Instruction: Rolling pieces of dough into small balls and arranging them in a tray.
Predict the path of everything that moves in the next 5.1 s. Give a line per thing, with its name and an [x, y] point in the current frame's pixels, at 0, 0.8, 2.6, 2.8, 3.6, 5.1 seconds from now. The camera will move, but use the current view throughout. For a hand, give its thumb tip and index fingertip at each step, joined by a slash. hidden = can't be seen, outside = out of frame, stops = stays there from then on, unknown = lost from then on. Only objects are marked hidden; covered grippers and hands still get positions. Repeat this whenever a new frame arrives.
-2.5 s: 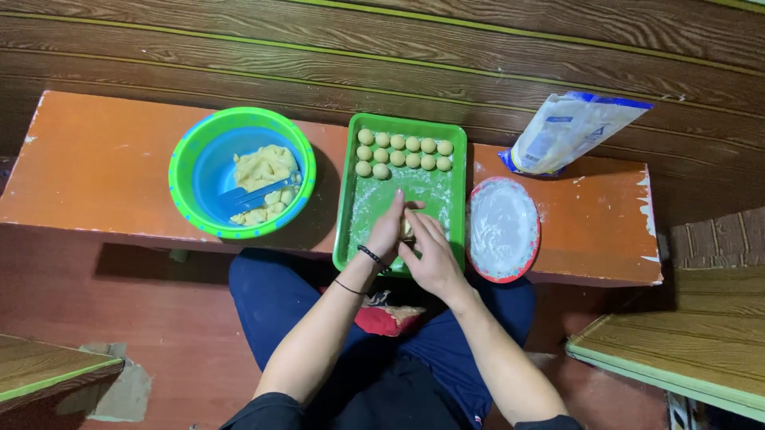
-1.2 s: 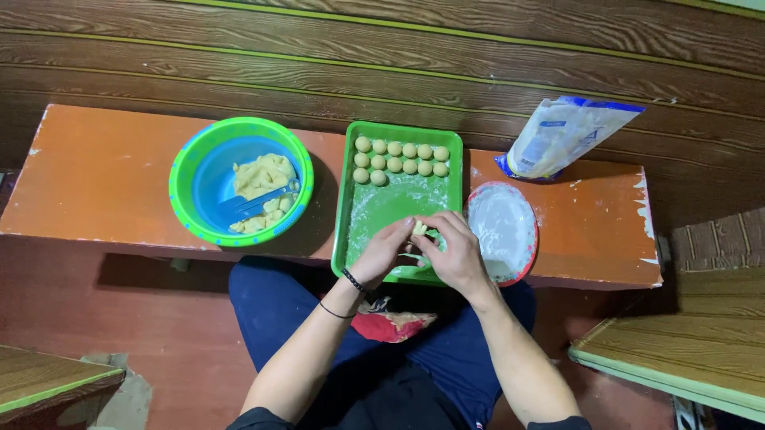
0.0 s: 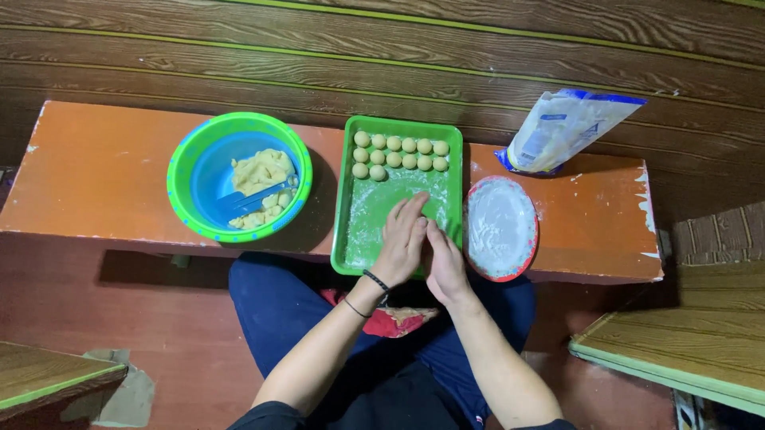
small piece of pale yellow dough: hidden [437, 228] hidden hidden hidden [407, 222]
left hand: [420, 222]/[423, 196] [386, 203]/[413, 208] [398, 238]/[415, 218] [405, 230]/[420, 209] [390, 220]/[405, 222] [406, 224]/[405, 217]
right hand: [431, 224]/[419, 215] [439, 207]/[422, 224] [394, 222]/[410, 170] [383, 263]/[393, 189] [355, 266]/[360, 217] [411, 225]/[413, 215]

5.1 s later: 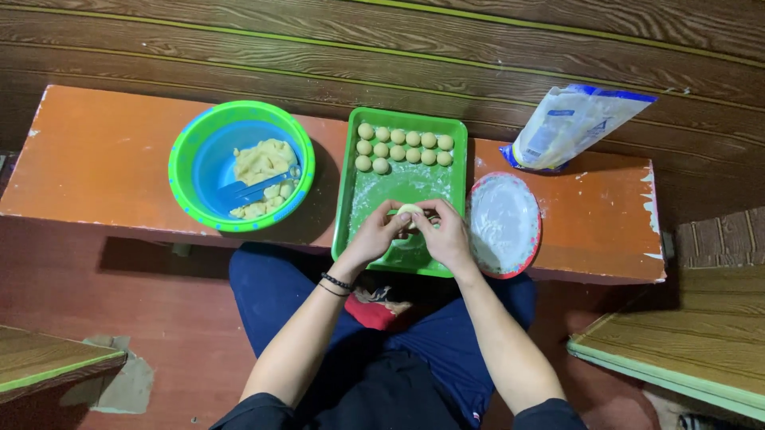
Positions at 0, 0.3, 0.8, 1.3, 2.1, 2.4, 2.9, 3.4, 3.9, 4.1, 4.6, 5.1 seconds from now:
left hand: [408, 216]/[408, 209] [409, 233]/[408, 210] [411, 235]/[412, 210] [411, 249]/[414, 216] [395, 239]/[407, 213] [395, 235]/[409, 210] [400, 234]/[407, 210] [403, 257]/[402, 223] [405, 249]/[405, 217] [401, 248]/[406, 218] [402, 212]/[395, 201] [406, 195]/[411, 210]
right hand: [413, 217]/[415, 207] [409, 204]/[409, 197] [404, 199]/[409, 195] [422, 219]/[408, 203] [408, 213]/[415, 205] [413, 210]/[414, 202] [403, 200]/[397, 194] [419, 236]/[402, 213] [408, 213]/[411, 204] [409, 217]/[411, 205] [408, 219]/[411, 209] [403, 223]/[411, 194]

